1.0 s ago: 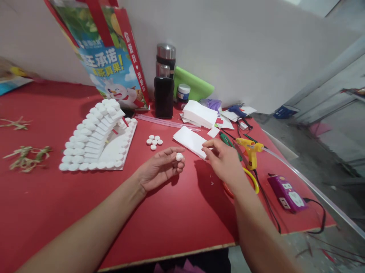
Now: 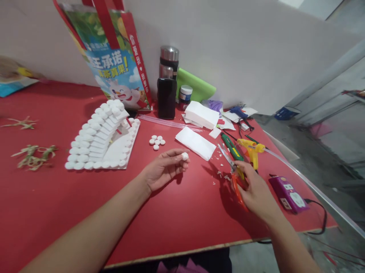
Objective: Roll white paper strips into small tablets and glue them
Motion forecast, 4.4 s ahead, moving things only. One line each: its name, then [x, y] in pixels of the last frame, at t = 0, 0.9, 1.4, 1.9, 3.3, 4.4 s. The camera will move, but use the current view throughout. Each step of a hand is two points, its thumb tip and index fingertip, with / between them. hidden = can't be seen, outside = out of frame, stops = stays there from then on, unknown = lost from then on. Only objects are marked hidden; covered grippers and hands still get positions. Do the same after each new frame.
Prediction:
small white paper tablet: [185, 156] hidden hidden [174, 146] [189, 158] [185, 153]
scissors with red and yellow handles: [236, 172] [203, 173] [205, 178] [222, 189] [244, 186] [233, 166]
left hand: [185, 158]/[187, 153] [190, 164]/[189, 163] [193, 165]/[191, 166] [172, 148]/[172, 148] [192, 157]/[190, 159] [187, 153]/[185, 152]
right hand: [232, 179]/[232, 165] [194, 186]/[200, 167] [199, 184]/[202, 172] [214, 196]/[215, 180] [246, 193]/[245, 178] [203, 149]/[206, 155]

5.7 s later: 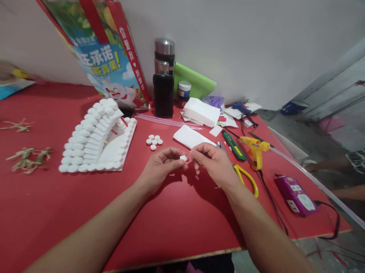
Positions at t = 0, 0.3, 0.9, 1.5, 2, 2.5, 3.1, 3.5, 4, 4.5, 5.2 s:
small white paper tablet: [183, 159] [183, 157] [185, 162] [185, 164] [183, 163] [183, 161] [177, 152] [180, 157] [181, 161] [181, 160] [155, 142]
left hand: [187, 160]/[183, 157] [187, 161]/[186, 154] [190, 167]/[191, 160] [190, 168]/[188, 167] [191, 167]/[183, 165] [187, 163]/[186, 161] [180, 151]/[181, 154] [181, 154]/[182, 160] [185, 161]/[182, 166] [188, 165]/[184, 161] [158, 144]/[157, 144]
right hand: [190, 151]/[191, 157] [195, 147]/[197, 154] [204, 152]/[203, 158] [184, 153]/[187, 166] [190, 147]/[189, 155] [187, 156]/[188, 155] [194, 154]/[190, 149] [182, 159]/[177, 154] [183, 162]/[177, 158] [188, 160]/[185, 146] [194, 147]/[196, 153]

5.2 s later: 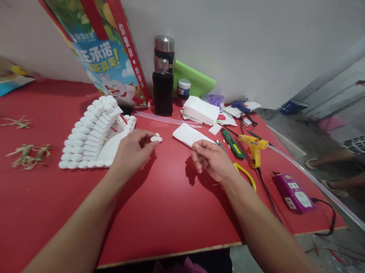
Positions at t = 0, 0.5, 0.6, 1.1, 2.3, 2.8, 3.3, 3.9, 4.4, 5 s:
small white paper tablet: [154, 139] [144, 142] [146, 144] hidden [145, 145] stops
left hand: [157, 142]/[157, 142] [146, 143]/[145, 145] [147, 145]/[146, 147] [173, 148]/[177, 144] [184, 155]/[185, 156] [187, 163]/[187, 161] [191, 169]/[191, 174] [209, 192]/[216, 177] [186, 160]/[189, 166] [178, 152]/[178, 146]
right hand: [193, 144]/[195, 150] [201, 141]/[200, 144] [200, 142]/[199, 144] [191, 151]/[189, 152] [198, 135]/[186, 144] [203, 131]/[181, 142] [208, 148]/[204, 150] [214, 142]/[210, 136] [192, 149]/[195, 143] [203, 142]/[201, 146]

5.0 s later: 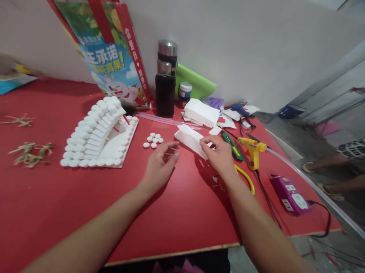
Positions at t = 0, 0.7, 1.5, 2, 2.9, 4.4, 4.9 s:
single white paper sheet: [192, 140] [198, 143] [184, 175] [184, 177] [179, 175] [181, 188] [170, 176]
thin stack of white paper sheets: [194, 146] [194, 146] [194, 146] [194, 146] [194, 146] [191, 136] [193, 136]
left hand: [179, 153]/[179, 146] [177, 146]/[171, 134] [181, 159]/[181, 152] [181, 157]/[181, 153] [177, 154]/[177, 147] [188, 171]/[187, 167] [173, 153]/[171, 149]
right hand: [203, 143]/[201, 147] [214, 139]/[213, 141] [202, 146]/[199, 147] [201, 149]/[200, 150] [201, 151]/[197, 148] [200, 148]/[197, 142] [191, 173]/[185, 156]

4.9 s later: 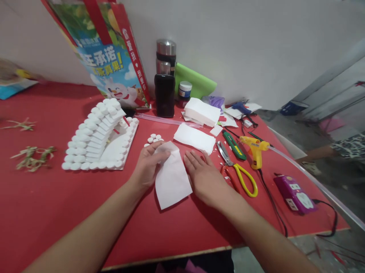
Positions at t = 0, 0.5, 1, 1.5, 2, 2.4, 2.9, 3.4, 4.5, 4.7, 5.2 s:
single white paper sheet: [172, 177] [172, 171] [186, 173] [196, 168] [198, 167] [200, 171] [200, 179] [200, 180] [203, 178] [203, 181] [199, 172]
left hand: [175, 154]/[173, 150] [173, 152]/[169, 149] [181, 158]/[182, 151] [183, 154]/[182, 156] [178, 153]/[180, 151] [173, 155]/[182, 152] [184, 157]/[187, 170] [188, 162]/[185, 170] [184, 160]/[188, 156] [188, 164]/[189, 161] [181, 158]/[183, 155]
right hand: [193, 173]/[187, 156] [191, 194]/[200, 167] [197, 142]/[191, 142] [193, 156]/[190, 151] [199, 154]/[193, 149] [200, 156]/[194, 155] [197, 161]/[191, 161] [188, 168]/[191, 168] [215, 144]/[205, 149] [195, 155]/[187, 163] [192, 165]/[184, 155]

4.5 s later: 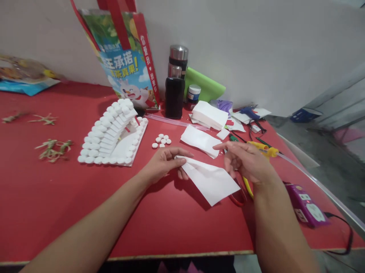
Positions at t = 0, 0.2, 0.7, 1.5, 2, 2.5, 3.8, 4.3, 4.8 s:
single white paper sheet: [209, 179] [208, 182] [205, 173] [215, 191] [215, 187] [217, 190] [189, 163] [210, 184] [191, 163]
left hand: [191, 160]/[194, 157] [195, 164]/[195, 161] [188, 158]/[190, 155] [195, 168]/[193, 169] [191, 166]/[191, 168] [187, 162]/[195, 165] [192, 163]/[190, 167] [192, 163]/[192, 164] [194, 161]/[188, 165]
right hand: [222, 146]/[211, 151] [202, 156]/[193, 163] [198, 166]/[190, 156] [189, 173]/[188, 174] [191, 166]/[196, 174] [194, 163]/[195, 168] [192, 167]/[201, 173] [194, 163]/[197, 168] [192, 164]/[197, 172]

